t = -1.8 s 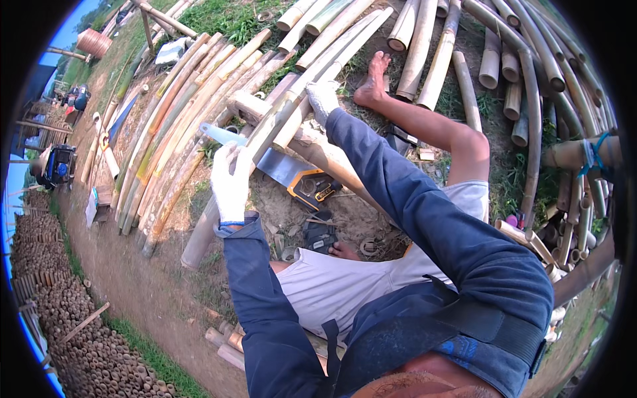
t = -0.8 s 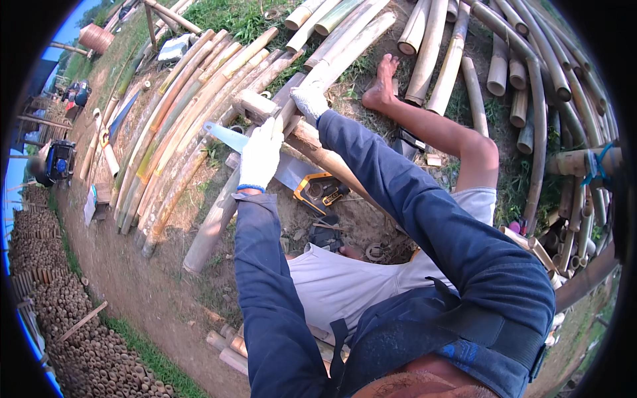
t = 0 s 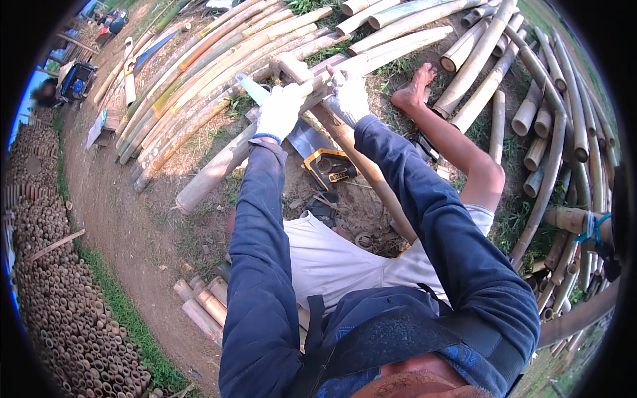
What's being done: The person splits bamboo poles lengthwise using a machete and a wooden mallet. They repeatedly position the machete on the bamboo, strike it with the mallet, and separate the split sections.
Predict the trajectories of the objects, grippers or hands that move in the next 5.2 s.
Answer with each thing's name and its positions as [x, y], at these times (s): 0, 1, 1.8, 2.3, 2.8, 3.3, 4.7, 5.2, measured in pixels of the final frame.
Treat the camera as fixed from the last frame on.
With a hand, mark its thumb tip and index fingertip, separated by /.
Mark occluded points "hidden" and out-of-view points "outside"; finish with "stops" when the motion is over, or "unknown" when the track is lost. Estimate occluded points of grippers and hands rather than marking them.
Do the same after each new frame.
handsaw with yellow and black handle: [307, 142] [307, 142] [307, 142] [305, 140] [328, 167] [423, 131] [290, 108] [277, 96]
pale dry bamboo pole: [333, 78] [338, 82] [320, 89] [313, 92] [302, 100] [309, 95] [313, 89] [317, 84]
left hand: [296, 103]/[298, 94] [295, 107]/[292, 94] [288, 128]/[280, 99] [276, 142]/[259, 111] [272, 120]/[259, 111] [270, 128]/[260, 112] [270, 141]/[253, 120] [271, 134]/[255, 119]
right hand: [331, 87]/[329, 66] [342, 230]/[340, 214] [346, 215]/[343, 198] [335, 191]/[330, 170] [373, 218]/[367, 198] [484, 212]/[483, 193] [321, 155]/[321, 132] [299, 140]/[301, 116]

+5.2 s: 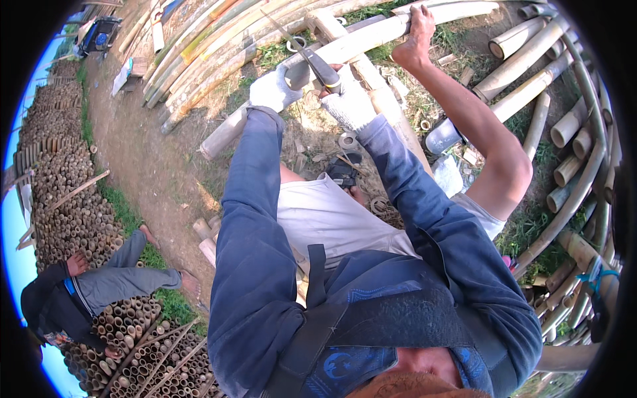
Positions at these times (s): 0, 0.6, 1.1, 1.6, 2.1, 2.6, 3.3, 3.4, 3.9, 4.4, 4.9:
handsaw with yellow and black handle: [308, 55] [300, 47] [325, 79] [356, 122] [364, 134] [321, 71] [332, 83] [360, 120] [340, 91] [305, 53] [316, 59]
right hand: [326, 101]/[330, 78] [321, 89]/[326, 67] [354, 135]/[353, 110] [387, 180]/[389, 154] [383, 195]/[391, 168] [342, 119]/[344, 93] [353, 134]/[354, 107] [386, 183]/[389, 155] [365, 148]/[365, 121] [325, 95]/[328, 74] [332, 102]/[335, 79]

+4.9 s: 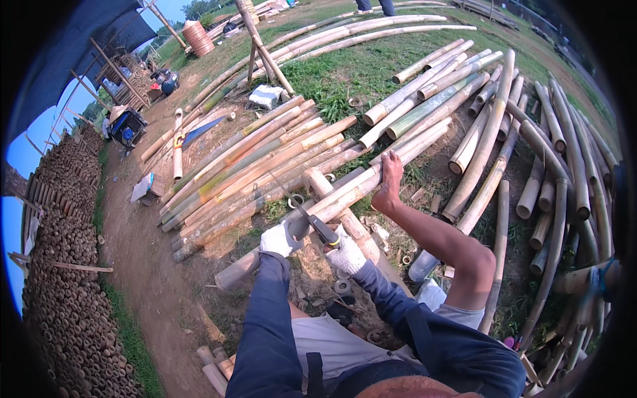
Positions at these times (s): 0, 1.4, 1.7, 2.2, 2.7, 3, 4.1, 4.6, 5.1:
handsaw with yellow and black handle: [314, 221] [319, 232] [342, 260] [358, 280] [336, 257] [328, 240] [359, 287] [354, 279] [327, 246]
pale dry bamboo pole: [346, 195] [345, 197] [336, 204] stops
right hand: [327, 255]/[328, 235] [343, 273]/[341, 251] [372, 305]/[373, 283] [387, 325]/[386, 304] [354, 295]/[354, 275] [342, 276]/[341, 256] [384, 321]/[383, 301] [380, 320]/[380, 298] [340, 284]/[341, 263]

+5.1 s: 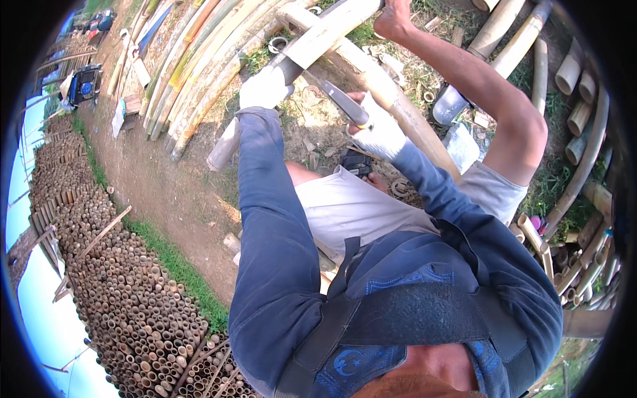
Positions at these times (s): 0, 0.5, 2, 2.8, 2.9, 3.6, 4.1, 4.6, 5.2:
handsaw with yellow and black handle: [324, 87] [290, 57] [380, 138] [340, 98] [296, 65] [304, 68] [314, 74] [357, 113] [365, 122]
left hand: [290, 89]/[278, 74] [291, 87]/[273, 72] [290, 87]/[283, 70] [289, 88]/[276, 72] [289, 87]/[274, 72] [292, 84]/[278, 69] [294, 85]/[278, 64] [293, 83]/[286, 63] [293, 84]/[288, 60]
right hand: [351, 131]/[348, 105] [316, 95]/[315, 75] [416, 188]/[412, 161] [361, 137]/[360, 113] [317, 100]/[316, 77] [331, 107]/[329, 85] [337, 112]/[334, 90] [379, 151]/[375, 125] [387, 160]/[384, 137]

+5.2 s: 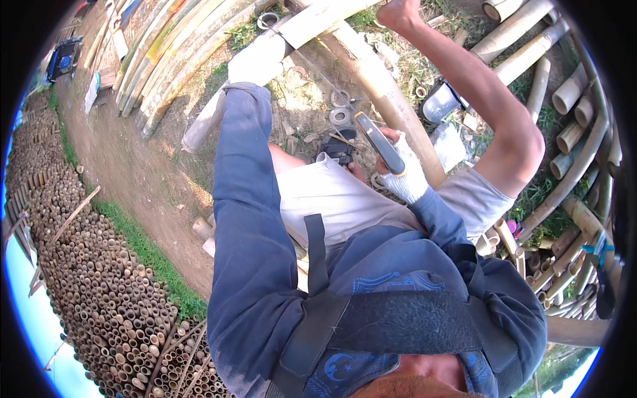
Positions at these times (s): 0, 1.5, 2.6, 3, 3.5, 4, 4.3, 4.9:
handsaw with yellow and black handle: [353, 111] [295, 62] stops
pale dry bamboo pole: [322, 15] outside outside outside outside [351, 6] [312, 57] [215, 234]
short tan bamboo offcut: hidden [301, 49] [510, 339] hidden hidden hidden hidden hidden
left hand: [279, 62]/[278, 37] outside [350, 28]/[349, 10] [343, 22]/outside [341, 53]/[326, 46] [270, 130]/[247, 103] [254, 151]/[211, 108] [256, 255]/[224, 256]
right hand: [374, 154]/[373, 129] [313, 132]/[333, 89] [511, 345]/[511, 347] [527, 329]/[530, 336] [518, 221]/[534, 208] [372, 25]/[358, 24] outside [419, 85]/[409, 79]

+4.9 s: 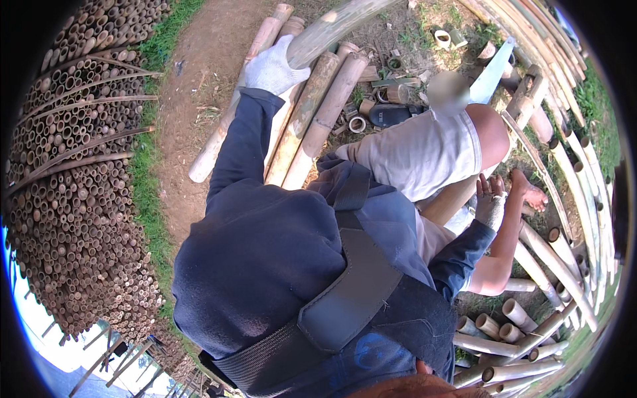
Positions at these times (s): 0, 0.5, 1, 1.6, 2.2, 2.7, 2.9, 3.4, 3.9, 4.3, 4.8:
pale dry bamboo pole: [338, 22] [296, 90] [340, 75] hidden hidden hidden hidden hidden hidden hidden hidden
thin bamboo measuring strip: [538, 164] [538, 164] [538, 164] [538, 164] [538, 164] [538, 164] [538, 164] [538, 164] [538, 164] [537, 180] [540, 183]
green bamboo pole: [594, 217] [594, 217] [594, 217] [594, 217] [601, 217] [597, 215] [601, 230] [594, 206] [587, 177] [580, 160] [574, 148]
left hand: [311, 71]/[293, 38] [284, 140]/[268, 119] [433, 33]/[432, 8] [544, 142]/[555, 135] [570, 174]/[575, 162] [575, 177]/[578, 164] [579, 180]/[580, 170] [525, 85]/[526, 79] [507, 95]/[517, 79] [486, 85]/[504, 75] [465, 68]/[483, 52]
right hand: [500, 183]/[497, 174] [483, 178]/[479, 171] [470, 182]/[480, 190] [456, 168]/[472, 180] [452, 171]/[468, 182] [449, 170]/[466, 181] [452, 168]/[468, 180] [456, 166]/[470, 177] [500, 160]/[498, 168] [525, 161]/[525, 159] [536, 167]/[535, 174]

